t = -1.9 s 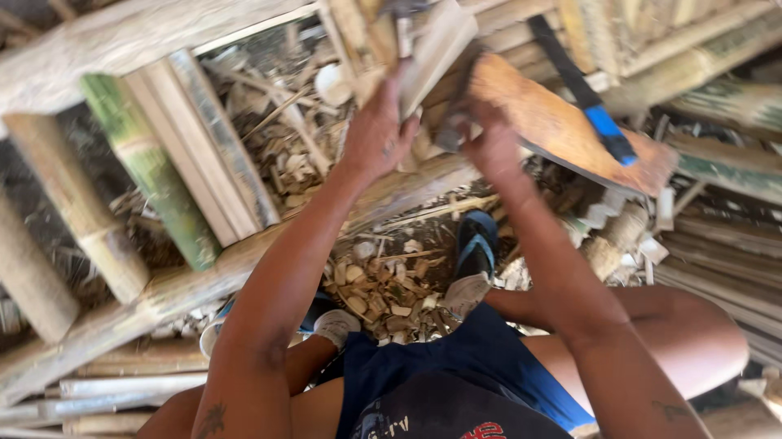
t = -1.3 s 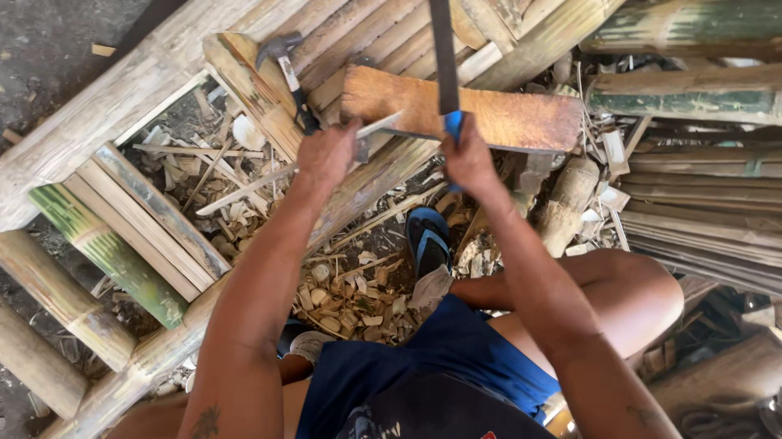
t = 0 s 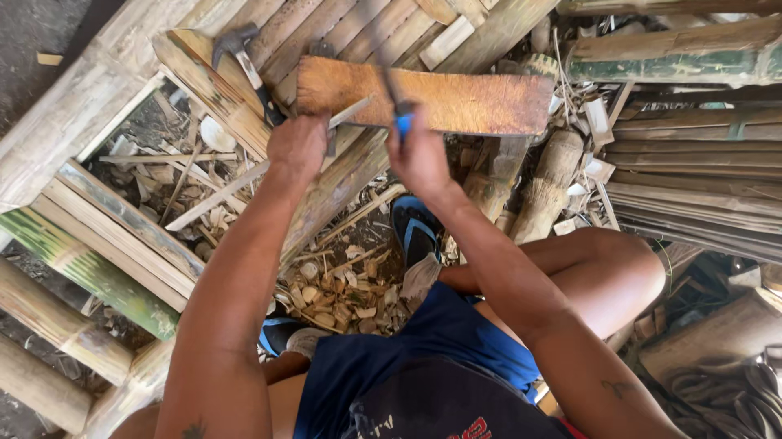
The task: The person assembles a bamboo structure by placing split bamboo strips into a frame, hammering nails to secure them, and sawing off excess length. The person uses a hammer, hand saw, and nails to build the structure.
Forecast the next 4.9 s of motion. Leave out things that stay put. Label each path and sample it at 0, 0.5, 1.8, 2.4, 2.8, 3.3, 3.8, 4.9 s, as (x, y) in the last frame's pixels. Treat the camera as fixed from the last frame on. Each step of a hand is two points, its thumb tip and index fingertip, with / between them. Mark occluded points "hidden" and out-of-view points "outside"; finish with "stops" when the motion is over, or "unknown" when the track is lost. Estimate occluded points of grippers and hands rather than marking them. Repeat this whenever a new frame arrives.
blue-handled machete: (386, 73) (461, 68) (401, 72) (400, 70) (364, 56) (388, 47) stops
small orange-brown wooden stool: (425, 99) (425, 99) (425, 99) (425, 99) (425, 99) (397, 107) (597, 113) (655, 201)
short pale bamboo strip: (269, 165) (280, 175) (278, 173) (278, 176) (271, 199) (287, 217) (299, 203) (300, 227)
left hand: (318, 135)/(318, 126) (341, 145)/(335, 131) (339, 143)/(333, 132) (324, 166)/(322, 123) (309, 189)/(303, 139) (302, 195)/(262, 170) (315, 189)/(276, 159) (478, 173)/(484, 157)
right hand: (402, 124)/(411, 111) (438, 124)/(448, 112) (420, 139)/(422, 128) (428, 128)/(435, 102) (396, 102)/(401, 65) (390, 148)/(377, 69) (566, 129)/(622, 30) (622, 244)/(684, 195)

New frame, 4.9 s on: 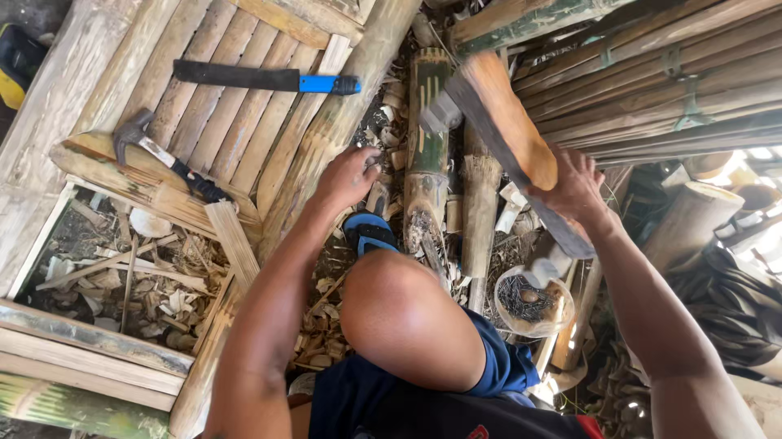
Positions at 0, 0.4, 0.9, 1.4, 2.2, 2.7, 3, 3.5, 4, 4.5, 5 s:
claw hammer: (170, 161) (170, 161) (170, 161) (170, 161) (170, 161) (170, 161) (170, 161) (170, 161) (170, 161) (170, 161) (149, 144)
small orange-brown wooden stool: (513, 146) (441, 178) stops
small bamboo offcut: (335, 55) (335, 55) (333, 64) (343, 116) (317, 153) (292, 152) hidden hidden hidden hidden hidden
left hand: (375, 170)/(376, 153) (330, 188)/(330, 174) (302, 195)/(302, 185) (309, 184)/(293, 162) (311, 180)/(290, 150) (287, 181)/(259, 154) (97, 255)/(76, 235) outside outside outside (131, 263)/(128, 257)
right hand: (521, 190)/(554, 131) (380, 81)/(355, 59) (357, 74)/(331, 45) (341, 123)/(348, 128) (325, 156)/(336, 145) (301, 129)/(314, 119) (177, 187)/(170, 171) outside (172, 413)/(172, 399) (179, 244)/(184, 238) (184, 164)/(171, 134)

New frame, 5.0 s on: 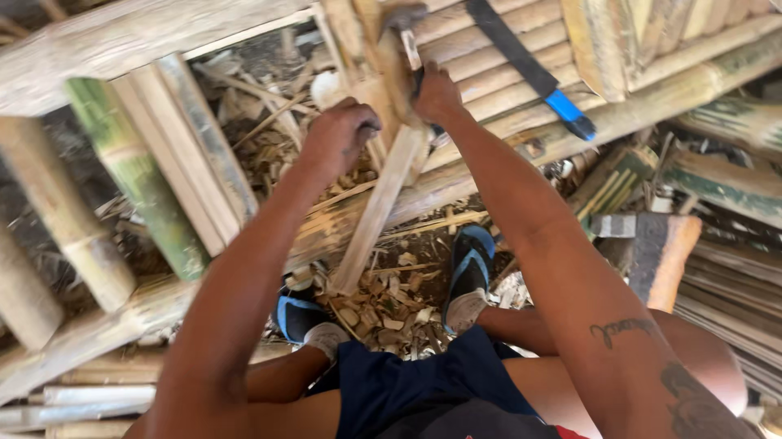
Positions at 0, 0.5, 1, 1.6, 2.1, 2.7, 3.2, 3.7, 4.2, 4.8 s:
blue-handled machete: (528, 67) (528, 67) (528, 67) (528, 67) (528, 67) (528, 67) (540, 86) (532, 113) (565, 160) (522, 144)
claw hammer: (414, 61) (582, 186) (545, 213) (556, 240) (553, 209) (575, 172) (614, 121) stops
short pale bamboo strip: (378, 210) (378, 210) (378, 210) (378, 210) (378, 210) (378, 210) (378, 210) (385, 205) (421, 188) (426, 185)
left hand: (369, 137)/(372, 131) (524, 169)/(525, 161) (521, 171)/(525, 164) (513, 181)/(514, 140) (493, 190)/(503, 162) (488, 191)/(491, 166) (460, 185)/(465, 159) (403, 207)/(411, 173) (442, 190)/(454, 176) (447, 187)/(454, 170)
right hand: (418, 94)/(431, 67) (585, 200)/(582, 194) (559, 232)/(552, 232) (567, 238)/(561, 228) (561, 223)/(559, 223) (580, 186)/(584, 193) (559, 136)/(577, 110) (537, 170)/(549, 159) (553, 215)/(563, 206) (525, 207)/(533, 207)

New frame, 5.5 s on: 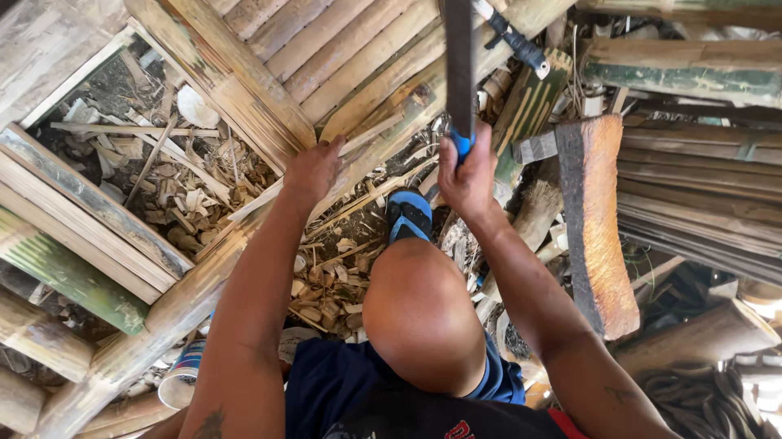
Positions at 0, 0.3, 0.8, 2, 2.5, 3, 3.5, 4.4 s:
blue-handled machete: (459, 73) (401, 83) (359, 50) stops
claw hammer: (495, 21) (495, 21) (495, 21) (495, 21) (495, 21) (495, 21) (495, 21) outside
short pale bamboo strip: (315, 168) (314, 158) (219, 196) (102, 188) (115, 186) (116, 204) stops
left hand: (339, 161)/(339, 139) (333, 159)/(338, 135) (259, 198)/(244, 151) (150, 230)/(105, 202) (107, 263)/(77, 232) (173, 371)/(174, 367) (194, 383)/(198, 378) (343, 146)/(346, 139)
right hand: (439, 142)/(450, 134) (422, 146)/(435, 137) (317, 121)/(329, 116) (182, 233)/(192, 213) (180, 235)/(188, 218) (153, 244)/(149, 231) (169, 272)/(168, 266) (488, 37)/outside

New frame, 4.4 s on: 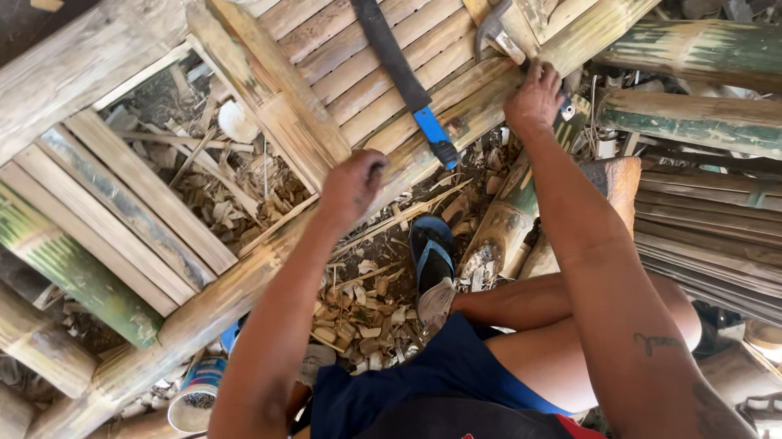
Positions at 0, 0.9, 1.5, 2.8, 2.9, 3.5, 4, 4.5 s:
claw hammer: (518, 55) (291, 235) (273, 273) (290, 275) (273, 266) (277, 265) (248, 274) (229, 285)
left hand: (379, 167)/(383, 161) (191, 257)/(192, 248) (220, 268)/(220, 254) (212, 251)/(205, 214) (210, 250)/(203, 213) (206, 248)/(202, 215) (156, 318)/(154, 301) (227, 383)/(228, 380)
right hand: (514, 92)/(536, 57) (304, 254)/(310, 245) (280, 288)/(281, 276) (284, 289)/(286, 275) (282, 286)/(286, 273) (290, 285)/(293, 268) (263, 292)/(267, 281) (246, 299)/(253, 288)

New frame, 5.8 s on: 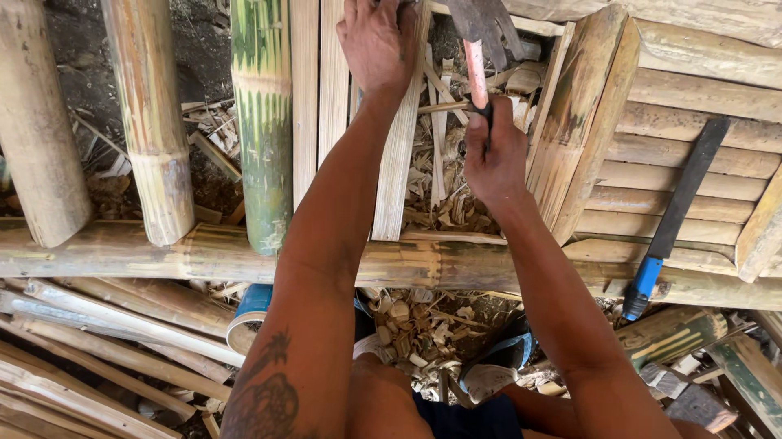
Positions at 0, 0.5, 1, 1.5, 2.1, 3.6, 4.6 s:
claw hammer: (478, 79) (491, 68) (522, 132) (475, 102) (543, 78) hidden (616, 186)
long whitish bamboo strip: hidden hidden hidden hidden hidden (36, 370) (433, 182)
left hand: (408, 8)/outside (433, 89)/(397, 27) (417, 121)/(395, 55) (417, 119)/(395, 56) (422, 125)/(397, 61) (145, 385)/(127, 393) (423, 210)/(452, 210)
right hand: (475, 116)/(480, 113) (486, 101)/(489, 97) (488, 152)/(496, 123) (461, 102)/(465, 82) (525, 123)/(532, 104) (267, 347)/(259, 330) (442, 277)/(443, 274)

